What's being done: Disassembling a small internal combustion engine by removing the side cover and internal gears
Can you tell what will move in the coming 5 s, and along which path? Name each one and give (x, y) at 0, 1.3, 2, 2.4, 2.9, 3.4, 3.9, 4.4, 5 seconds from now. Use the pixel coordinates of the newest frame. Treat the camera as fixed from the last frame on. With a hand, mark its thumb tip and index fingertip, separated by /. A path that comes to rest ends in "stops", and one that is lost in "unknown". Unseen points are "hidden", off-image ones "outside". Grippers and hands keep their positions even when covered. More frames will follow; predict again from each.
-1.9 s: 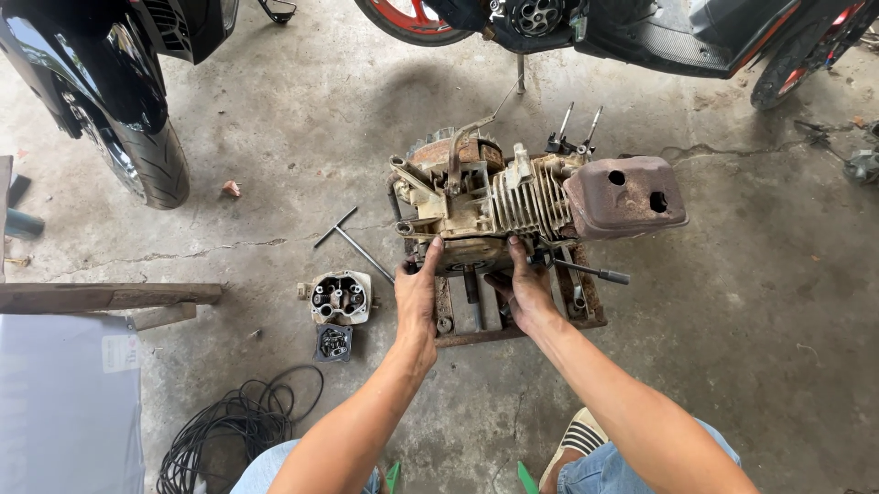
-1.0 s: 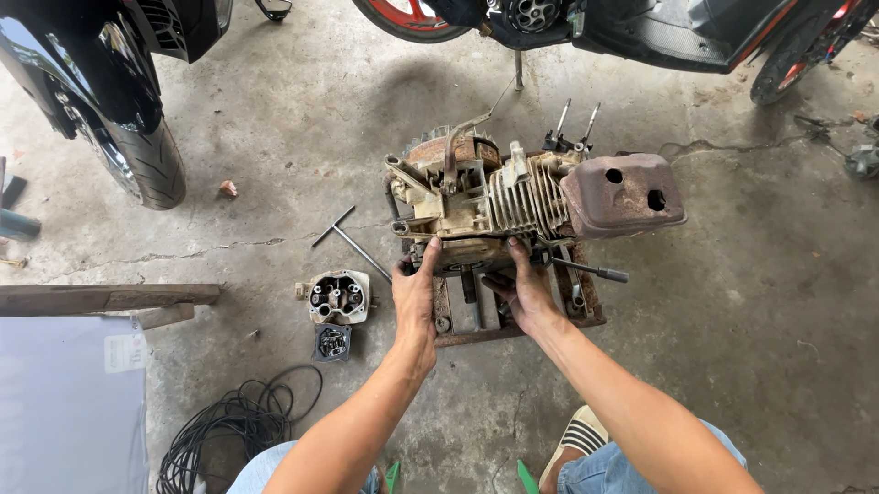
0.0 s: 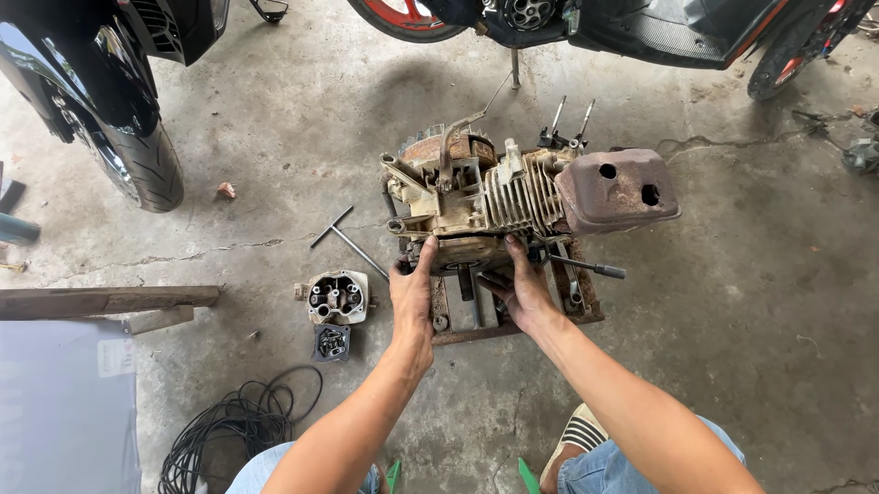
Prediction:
right hand: (508, 236)/(514, 251) (505, 226)/(511, 248) (502, 221)/(506, 243) stops

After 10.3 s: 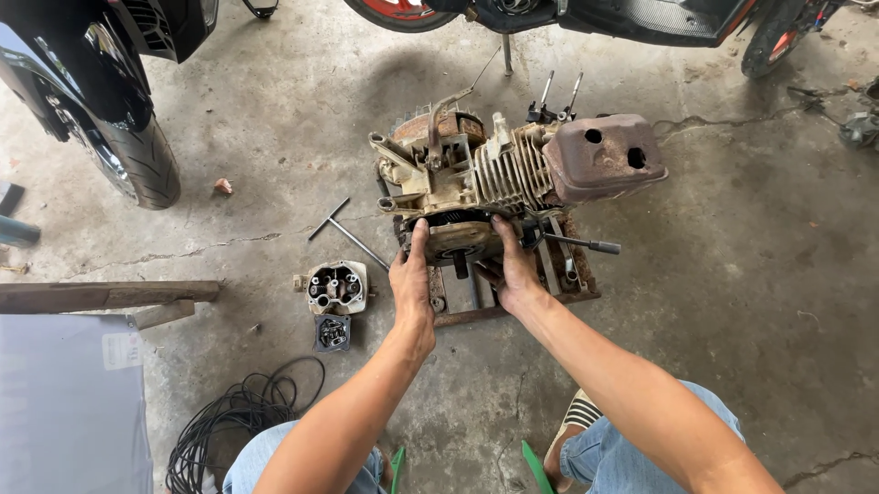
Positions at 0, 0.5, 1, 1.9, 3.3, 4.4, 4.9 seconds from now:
metal engine side cover: (457, 237) (459, 241) (463, 252) (468, 291) (488, 301) (478, 294) (466, 292)
yellow camshaft gear: hidden hidden (484, 225) (488, 251) (538, 270) (517, 266) (501, 261)
left hand: (432, 215)/(418, 240) (429, 223)/(421, 241) (429, 234)/(416, 253) (431, 282)/(409, 292) (382, 310)/(415, 289) (414, 267)/(436, 271) (390, 277)/(414, 291)
right hand: (494, 219)/(500, 237) (498, 224)/(502, 238) (502, 228)/(500, 243) (505, 268)/(505, 278) (570, 296)/(547, 269) (529, 266)/(532, 243) (520, 266)/(559, 221)

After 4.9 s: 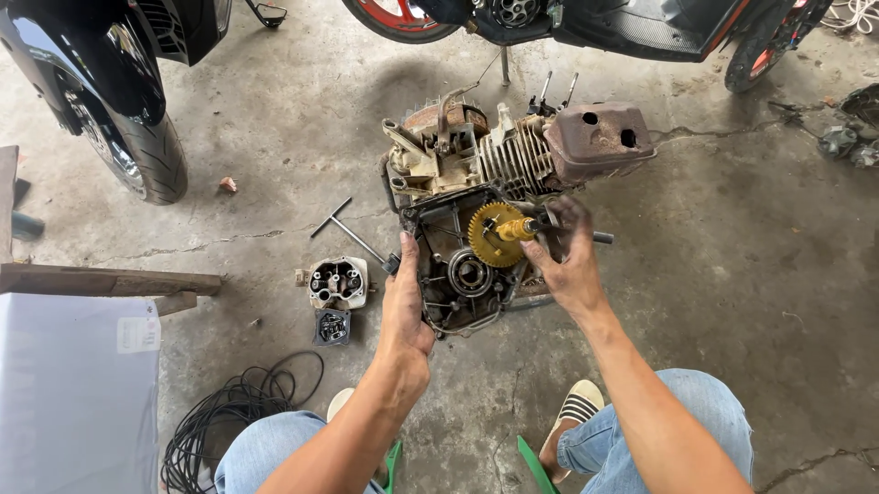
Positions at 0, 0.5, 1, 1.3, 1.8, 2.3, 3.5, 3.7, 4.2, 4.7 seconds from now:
metal engine side cover: (470, 262) (467, 266) (467, 268) (464, 265) (463, 286) stops
yellow camshaft gear: (503, 233) (502, 240) (504, 245) (501, 242) (495, 259) (490, 269) (491, 265) (492, 265) (493, 262) (512, 252)
right hand: (520, 235)/(556, 197) (499, 246)/(523, 232) (512, 248)/(526, 228) (516, 246)/(522, 228) (502, 268)/(516, 234) (503, 267)/(501, 247) (497, 259)/(510, 246) (499, 259)/(508, 244) (497, 262)/(506, 243) (522, 246)/(518, 231)

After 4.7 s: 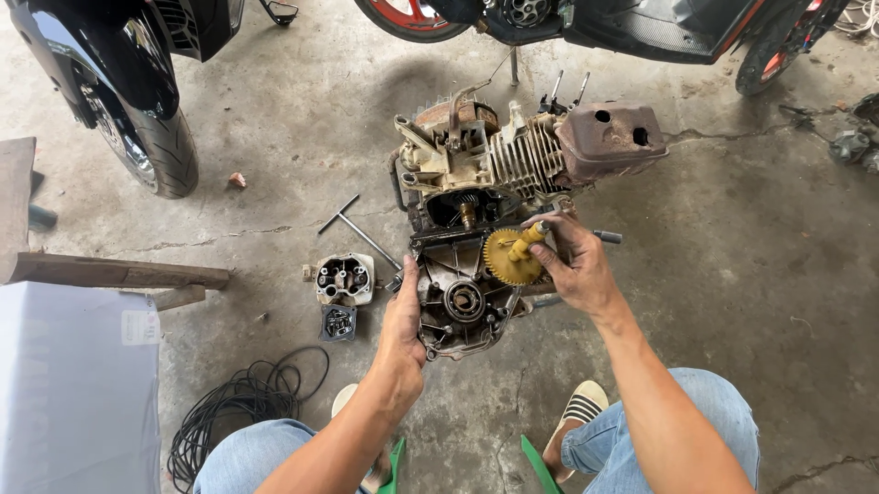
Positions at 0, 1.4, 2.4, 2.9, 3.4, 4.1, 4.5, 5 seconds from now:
metal engine side cover: (466, 292) (468, 288) (466, 291) (464, 290) (458, 289) (449, 289) (434, 286) (411, 305)
yellow camshaft gear: (516, 252) (523, 240) (496, 265) (494, 263) (488, 264) (480, 264) (469, 268) (446, 280)
left hand: (409, 256)/(427, 280) (412, 255)/(432, 280) (409, 255)/(430, 281) (409, 252)/(431, 281) (404, 252)/(426, 280) (401, 244)/(411, 281) (369, 271)/(385, 283) (371, 296)/(370, 291)
right hand: (527, 247)/(523, 232) (549, 220)/(549, 214) (503, 261)/(507, 243) (499, 264)/(515, 217) (491, 270)/(499, 243) (486, 269)/(495, 244) (564, 227)/(540, 194) (522, 231)/(493, 201)

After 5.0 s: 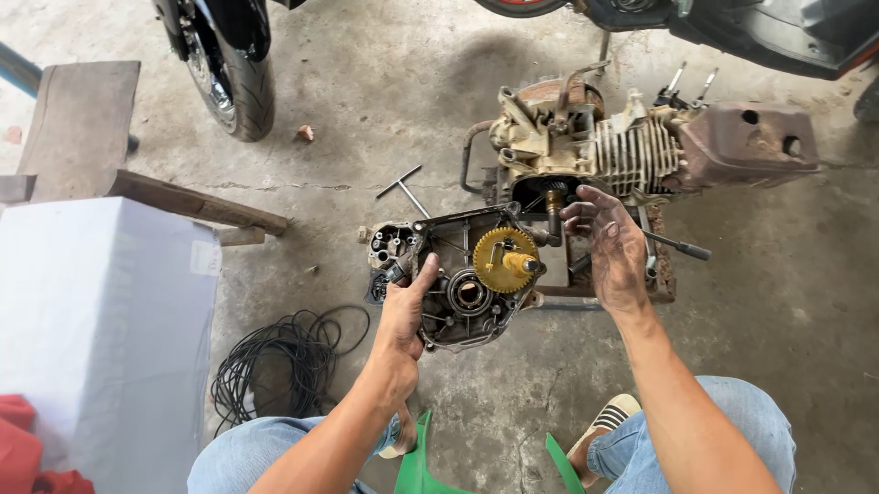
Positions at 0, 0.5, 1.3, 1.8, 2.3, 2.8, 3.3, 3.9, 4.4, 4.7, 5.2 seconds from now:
metal engine side cover: (468, 279) (430, 255) (447, 215) (445, 217) (441, 218) (436, 227) (443, 248) (439, 264) (431, 258) (417, 263) (365, 280)
yellow camshaft gear: (508, 259) (459, 226) (477, 178) (472, 180) (465, 182) (461, 198) (467, 221) (466, 233) (459, 227) (443, 233) (382, 253)
left hand: (431, 262)/(428, 258) (361, 248)/(379, 256) (391, 208)/(411, 213) (410, 213)/(423, 209) (394, 222)/(412, 224) (395, 224)/(415, 230) (403, 246)/(416, 254) (398, 265)/(407, 268) (390, 257)/(407, 263) (379, 265)/(389, 268) (337, 278)/(342, 283)
right hand: (614, 221)/(580, 185) (635, 204)/(577, 183) (775, 223)/(707, 180) (687, 215)/(689, 175) (630, 215)/(625, 197) (610, 221)/(601, 197) (601, 248)/(600, 208) (588, 252)/(613, 204) (550, 172)/(607, 110) (479, 221)/(507, 175) (378, 267)/(393, 240)

